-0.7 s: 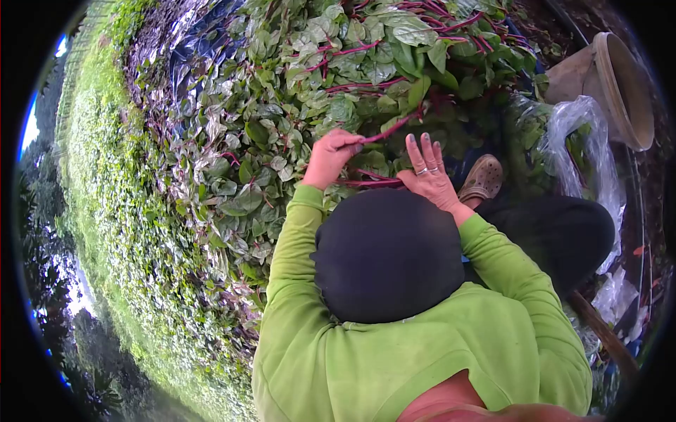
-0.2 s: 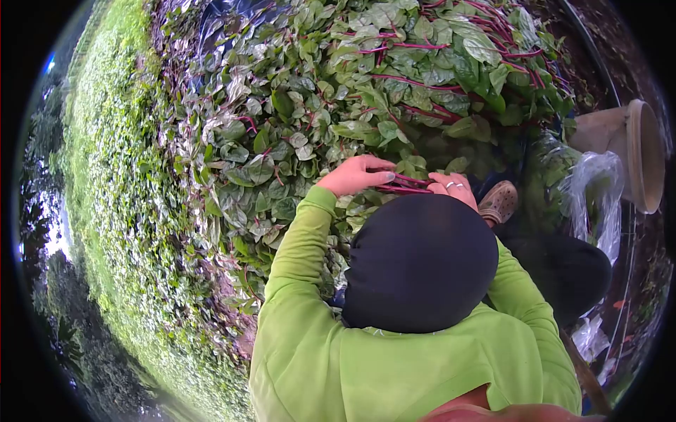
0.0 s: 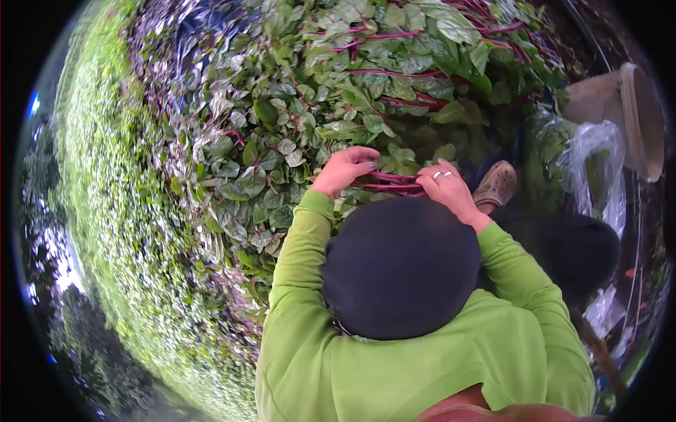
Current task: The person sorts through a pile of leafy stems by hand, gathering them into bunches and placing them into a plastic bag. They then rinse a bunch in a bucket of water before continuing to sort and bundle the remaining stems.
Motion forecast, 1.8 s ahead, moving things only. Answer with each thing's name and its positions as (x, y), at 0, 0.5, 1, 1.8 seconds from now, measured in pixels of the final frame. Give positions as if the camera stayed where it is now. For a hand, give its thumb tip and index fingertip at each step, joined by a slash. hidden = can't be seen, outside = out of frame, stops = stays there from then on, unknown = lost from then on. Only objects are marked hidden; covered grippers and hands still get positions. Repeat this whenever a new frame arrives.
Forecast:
left hand: (375, 164)/(378, 156) (408, 148)/(418, 143) (382, 129)/(385, 121) (395, 172)/(397, 169)

